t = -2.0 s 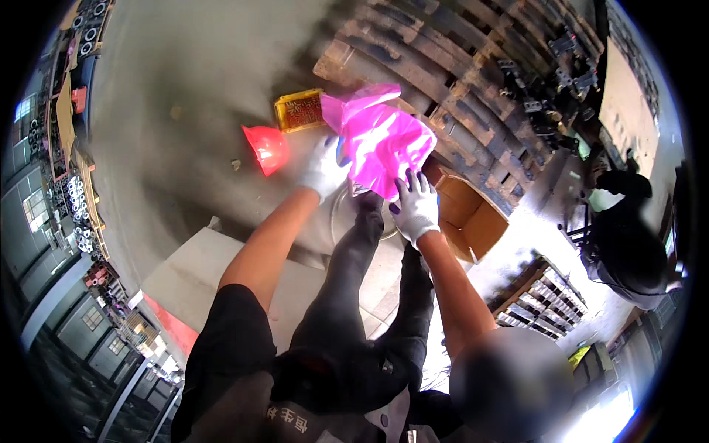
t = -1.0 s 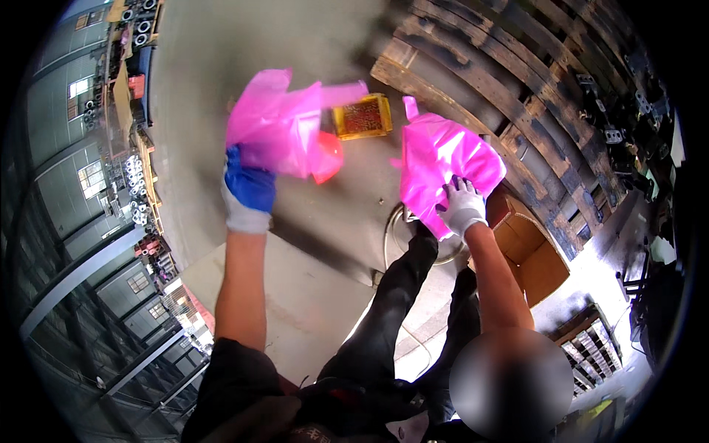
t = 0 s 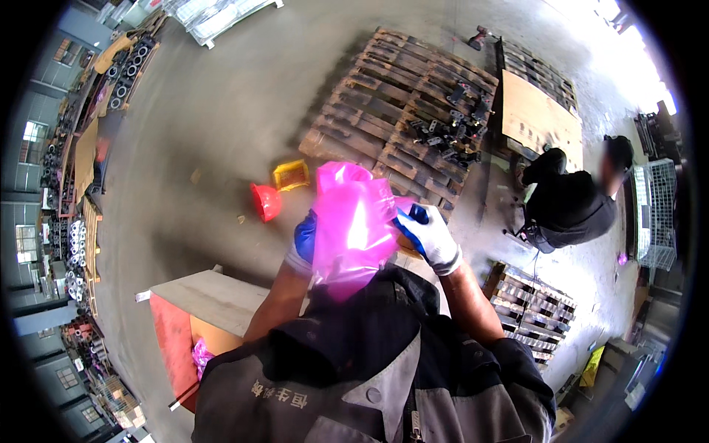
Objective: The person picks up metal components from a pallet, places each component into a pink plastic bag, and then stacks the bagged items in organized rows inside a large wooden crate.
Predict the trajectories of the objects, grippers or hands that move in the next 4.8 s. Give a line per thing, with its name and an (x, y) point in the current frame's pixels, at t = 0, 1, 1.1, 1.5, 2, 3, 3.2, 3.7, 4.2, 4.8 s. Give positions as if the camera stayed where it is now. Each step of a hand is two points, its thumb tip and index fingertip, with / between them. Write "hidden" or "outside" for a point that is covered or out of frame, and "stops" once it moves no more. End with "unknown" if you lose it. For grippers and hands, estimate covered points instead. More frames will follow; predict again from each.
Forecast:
pink plastic bag: (352, 227) (418, 302) (425, 307) (450, 324) (461, 332) (452, 291) (440, 286) (431, 303) (429, 303) (462, 313)
left hand: (313, 206)/(337, 195) (377, 276)/(390, 283) (384, 283)/(392, 288) (420, 305)/(431, 310) (444, 328)/(450, 325) (395, 253)/(408, 258) (398, 251)/(410, 254) (424, 283)/(432, 277) (405, 268)/(408, 256) (417, 293)/(404, 256)
right hand: (399, 219)/(393, 214) (461, 304)/(474, 292) (465, 306)/(479, 295) (475, 326)/(490, 312) (499, 327)/(492, 320) (490, 318)/(482, 318) (480, 316)/(471, 317) (447, 332)/(490, 303) (472, 321)/(476, 307) (478, 340)/(495, 328)

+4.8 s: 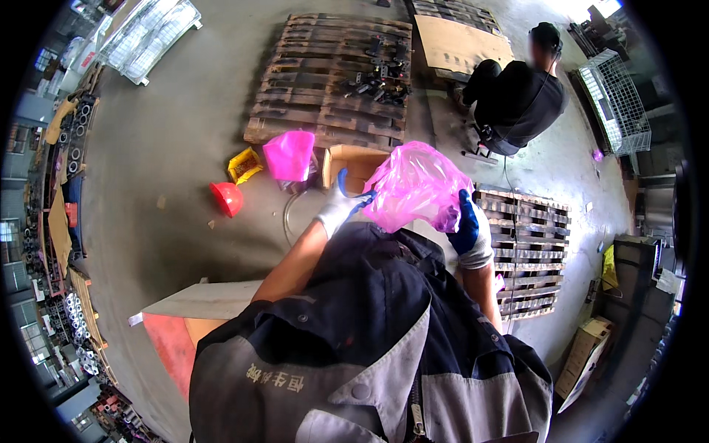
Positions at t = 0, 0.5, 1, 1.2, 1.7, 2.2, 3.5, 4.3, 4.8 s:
pink plastic bag: (419, 188) (411, 200) (412, 197) (416, 210) (466, 175) (501, 183) (426, 91) (424, 153) (425, 155)
left hand: (372, 195)/(349, 170) (354, 172)/(355, 177) (351, 197)/(357, 187) (348, 202)/(353, 195) (382, 176)/(386, 174) (464, 185)/(456, 172) (421, 113)/(420, 117) (445, 164)/(438, 164) (446, 167)/(438, 164)
right hand: (451, 213)/(460, 188) (469, 224)/(467, 226) (476, 219)/(469, 214) (482, 223)/(475, 219) (538, 202)/(528, 200) (537, 189)/(535, 186) (470, 91)/(467, 99) (414, 89)/(419, 88) (412, 99)/(412, 101)

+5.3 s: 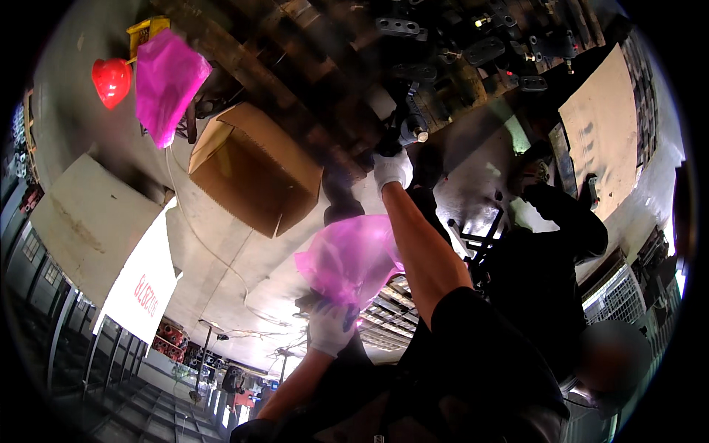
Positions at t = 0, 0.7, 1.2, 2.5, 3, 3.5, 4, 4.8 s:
pink plastic bag: (349, 257) (356, 251) (355, 251) (351, 249) (320, 312) outside hidden hidden
black metal component: (399, 124) (397, 121) (382, 133) (409, 143) (491, 268) hidden hidden hidden
left hand: (353, 319)/(348, 306) (351, 315)/(346, 304) (354, 317)/(348, 304) (347, 314)/(340, 302) (299, 337)/(291, 330) outside unknown
right hand: (374, 151)/(391, 150) (409, 130)/(428, 127) (413, 138)/(406, 130) (414, 158)/(419, 162) (499, 255)/(500, 248) unknown

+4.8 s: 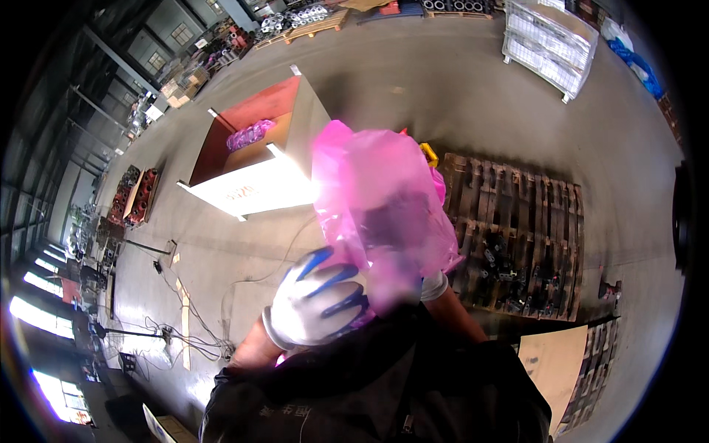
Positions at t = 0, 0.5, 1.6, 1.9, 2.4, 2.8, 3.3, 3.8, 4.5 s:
pink plastic bag: (382, 210) (324, 229) (254, 276) (257, 281) (261, 271) (272, 271) (259, 274) (263, 284) (263, 296)
black metal component: (393, 227) (331, 223) (258, 277) (256, 281) (247, 275) (254, 285) (239, 292) (249, 302) (254, 301)
left hand: (354, 314)/(358, 307) (290, 311)/(295, 303) (215, 236)/(220, 231) (222, 254)/(224, 238) (250, 301)/(245, 261) (239, 295)/(247, 283) (216, 291)/(234, 281) (226, 295)/(241, 288) (235, 288)/(249, 280)
right hand: (391, 257)/(384, 246) (341, 264)/(338, 253) (285, 298)/(284, 290) (278, 301)/(277, 293) (265, 301)/(264, 292) (291, 224)/(291, 213) (328, 288)/(307, 240) (329, 241)/(322, 220) (275, 272)/(245, 249)

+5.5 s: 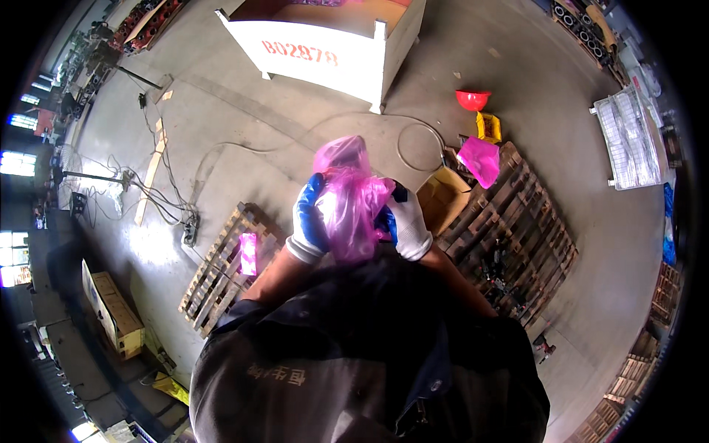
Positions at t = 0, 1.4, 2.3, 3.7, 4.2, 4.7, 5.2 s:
pink plastic bag: (349, 199) (351, 27) outside outside outside outside outside
black metal component: (346, 199) (351, 28) outside outside outside outside outside
left hand: (320, 177)/(342, 172) (358, 59)/(348, 53) (425, 3)/outside outside outside (398, 15)/(392, 19) (399, 15)/(396, 19)
right hand: (376, 198)/(371, 184) (352, 84)/(358, 85) (419, 37)/(424, 37) outside outside (368, 1)/outside (358, 4)/(360, 4)

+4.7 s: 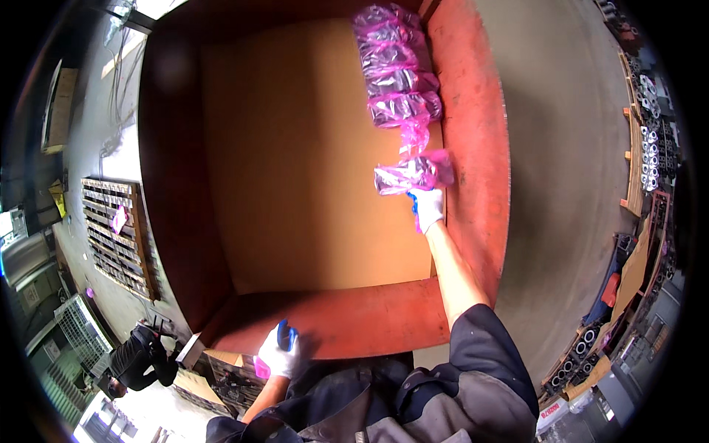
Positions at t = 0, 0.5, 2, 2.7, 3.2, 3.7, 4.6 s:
pink plastic bag: (414, 175) (406, 139) (400, 148) (400, 148) (400, 148) (400, 148) hidden
black metal component: (412, 176) (404, 140) (400, 148) (400, 148) (400, 148) (400, 148) hidden
left hand: (294, 331)/(284, 322) (290, 337)/(286, 329) (297, 388)/(283, 382) (307, 398)/(313, 394) (293, 396)/(296, 393) (292, 393)/(292, 391) (205, 381)/(208, 378)
right hand: (409, 190)/(413, 197) (407, 159)/(409, 163) (418, 262)/(419, 261) (334, 303)/(337, 294) (267, 327)/(266, 322) (168, 354)/(163, 346) (198, 330)/(200, 318)

